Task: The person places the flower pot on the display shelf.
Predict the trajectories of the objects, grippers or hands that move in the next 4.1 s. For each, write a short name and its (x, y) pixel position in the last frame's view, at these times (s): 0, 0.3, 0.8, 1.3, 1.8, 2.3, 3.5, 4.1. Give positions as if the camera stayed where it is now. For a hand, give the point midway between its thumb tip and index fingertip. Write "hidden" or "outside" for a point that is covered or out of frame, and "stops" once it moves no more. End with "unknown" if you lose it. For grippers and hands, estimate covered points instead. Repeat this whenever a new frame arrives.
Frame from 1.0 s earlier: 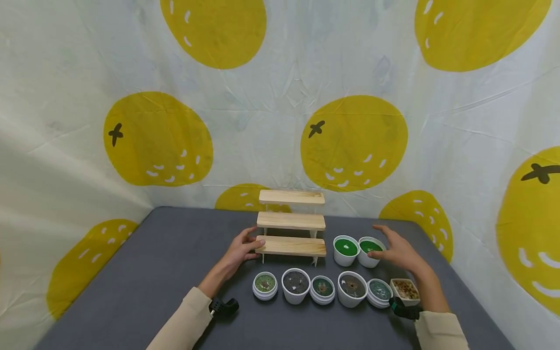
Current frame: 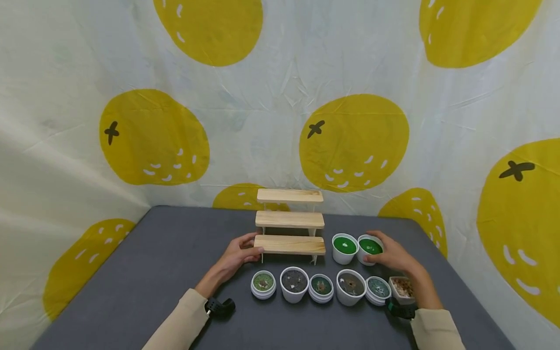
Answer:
round white pot with green filling: (369, 250) (370, 249) (373, 240) (370, 230) (353, 209) (330, 191) (280, 181) (274, 183)
right hand: (371, 247) (372, 246) (377, 236) (373, 227) (356, 205) (332, 186) (283, 181) (278, 181)

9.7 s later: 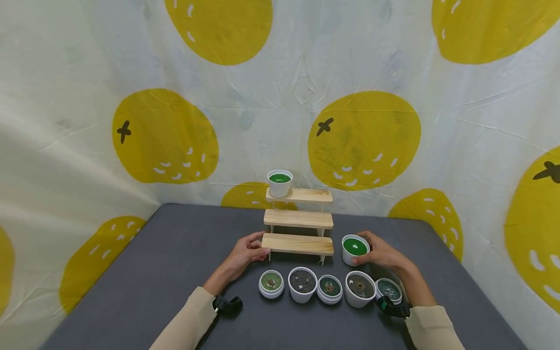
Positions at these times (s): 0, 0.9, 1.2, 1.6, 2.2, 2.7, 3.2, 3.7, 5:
round white pot with green filling: (355, 250) (358, 234) (357, 223) (351, 201) (337, 184) (329, 182) (326, 184) stops
right hand: (362, 250) (363, 231) (362, 219) (354, 200) (341, 180) (332, 179) (331, 181) stops

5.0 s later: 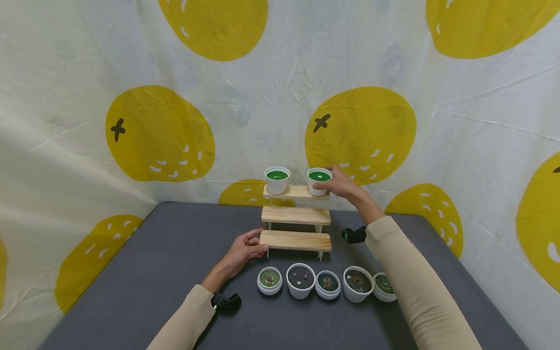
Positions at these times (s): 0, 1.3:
right hand: (324, 178) (336, 179)

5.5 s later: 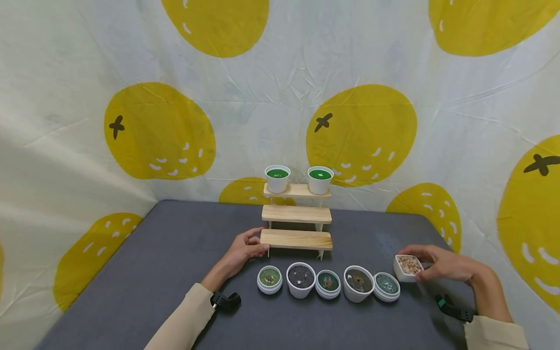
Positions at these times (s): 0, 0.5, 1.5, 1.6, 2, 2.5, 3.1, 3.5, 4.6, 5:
square white pot with pebbles: (408, 268) (406, 261) (397, 249) (396, 248) (383, 244) (367, 238) (360, 232) (348, 219) (304, 205) (292, 205)
right hand: (414, 267) (410, 261) (400, 248) (399, 248) (386, 244) (369, 236) (363, 233) (349, 219) (306, 204) (293, 203)

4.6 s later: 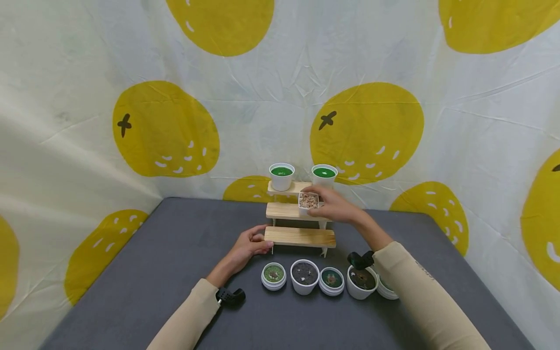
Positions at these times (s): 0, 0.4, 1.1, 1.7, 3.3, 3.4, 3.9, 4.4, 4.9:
square white pot with pebbles: (308, 203) (296, 202) (285, 200) (280, 201) stops
right hand: (310, 202) (297, 201) (289, 199) (283, 200) (285, 201) (285, 201) (285, 201) (286, 201) (293, 203)

